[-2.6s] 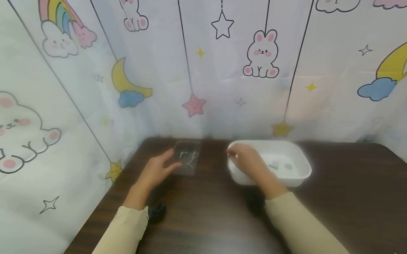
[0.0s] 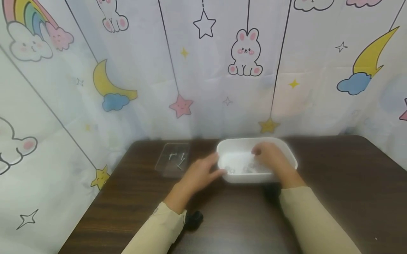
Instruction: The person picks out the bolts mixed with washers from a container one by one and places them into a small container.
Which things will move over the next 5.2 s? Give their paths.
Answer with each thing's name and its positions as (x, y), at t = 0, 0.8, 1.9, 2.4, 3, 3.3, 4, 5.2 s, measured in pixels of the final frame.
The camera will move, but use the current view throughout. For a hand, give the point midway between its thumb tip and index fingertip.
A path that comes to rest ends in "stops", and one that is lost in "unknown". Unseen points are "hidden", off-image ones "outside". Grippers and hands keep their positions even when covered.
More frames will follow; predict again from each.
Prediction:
small silver bolt: hidden hidden (257, 155) (252, 153) (250, 151) (244, 148) (212, 147) hidden
left hand: (225, 163) (226, 162) (226, 162) (225, 163) (222, 160) (208, 160) (168, 158) (165, 161)
right hand: (257, 156) (260, 164) (257, 158) (255, 155) (251, 151) (244, 147) (212, 147) (170, 166)

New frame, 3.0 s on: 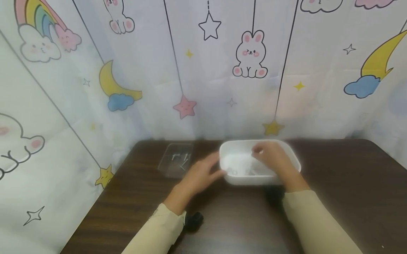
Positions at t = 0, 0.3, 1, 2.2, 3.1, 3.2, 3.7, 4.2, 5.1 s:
small silver bolt: (254, 153) (248, 150) (215, 149) hidden hidden hidden hidden hidden (175, 168)
left hand: (225, 162) (211, 161) (171, 159) (169, 162) stops
right hand: (255, 153) (248, 149) (215, 149) (173, 167) (173, 168) (173, 168) (173, 168) (172, 168) (173, 164)

